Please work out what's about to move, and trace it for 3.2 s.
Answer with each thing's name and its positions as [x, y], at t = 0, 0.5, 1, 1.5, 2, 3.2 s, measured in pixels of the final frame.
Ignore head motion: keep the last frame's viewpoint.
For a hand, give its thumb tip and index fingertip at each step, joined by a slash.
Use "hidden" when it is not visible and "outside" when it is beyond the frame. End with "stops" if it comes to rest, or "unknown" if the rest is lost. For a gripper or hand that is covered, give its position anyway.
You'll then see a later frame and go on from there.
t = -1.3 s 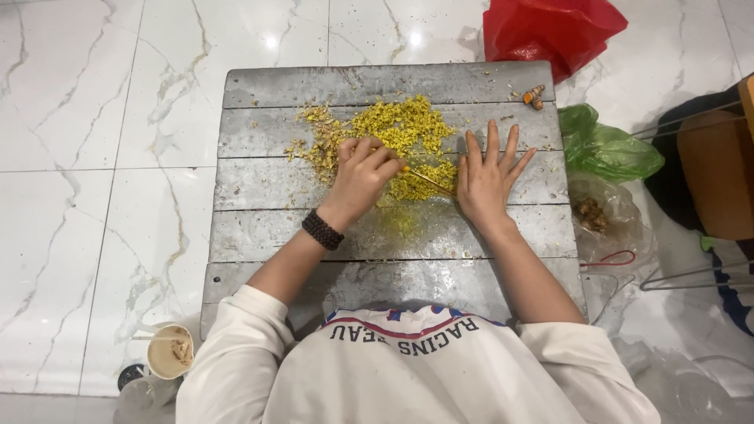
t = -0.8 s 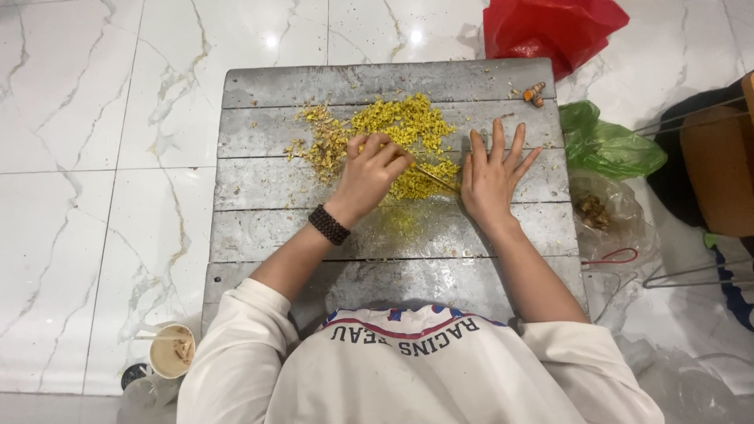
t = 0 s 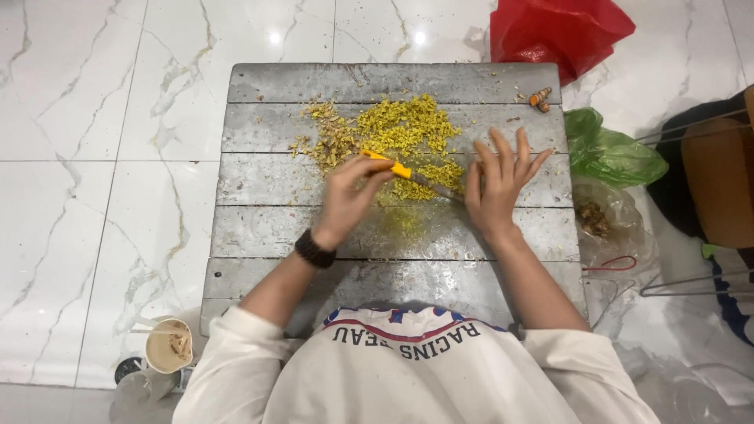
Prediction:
paper cup with light brown drink: [170, 345] [170, 345] [170, 345] [170, 345] [170, 345] [171, 301]
left hand: [391, 173]/[395, 165] [390, 154]/[418, 146] [375, 160]/[423, 149] [351, 195]/[404, 173] [170, 340]/[148, 372] [214, 276]/[195, 314]
right hand: [476, 158]/[474, 140] [401, 194]/[403, 147] [413, 180]/[424, 141] [403, 203]/[404, 161] [453, 207]/[452, 187] [447, 204]/[437, 195]

